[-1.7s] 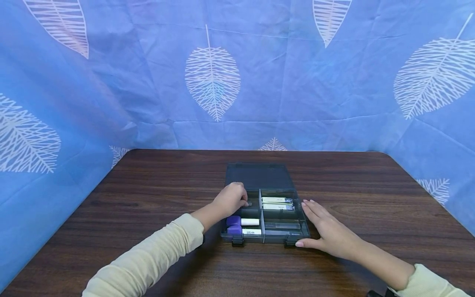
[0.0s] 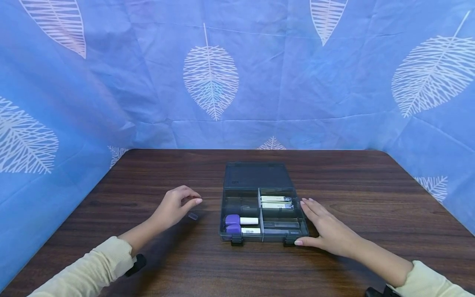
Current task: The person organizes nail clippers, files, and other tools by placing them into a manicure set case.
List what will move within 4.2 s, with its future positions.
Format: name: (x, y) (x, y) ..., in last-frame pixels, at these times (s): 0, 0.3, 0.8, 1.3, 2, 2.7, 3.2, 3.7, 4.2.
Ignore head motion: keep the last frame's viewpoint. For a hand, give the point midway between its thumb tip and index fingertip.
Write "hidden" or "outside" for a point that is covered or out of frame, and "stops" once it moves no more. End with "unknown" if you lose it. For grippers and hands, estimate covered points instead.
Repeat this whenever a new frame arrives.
clear plastic nail tip: (193, 216) (193, 216) (192, 215) (193, 217) (196, 211) (213, 196) (232, 191) (237, 197) hidden
left hand: (207, 200) (203, 208) (199, 216) (197, 219) (198, 213) (217, 199) (235, 194) (240, 198) unknown

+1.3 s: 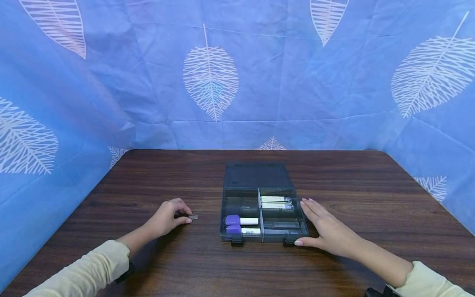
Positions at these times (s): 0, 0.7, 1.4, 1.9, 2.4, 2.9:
clear plastic nail tip: (193, 217) (196, 211) (213, 196) (232, 192) (237, 197) hidden
left hand: (197, 219) (198, 214) (217, 200) (235, 195) (240, 199) unknown

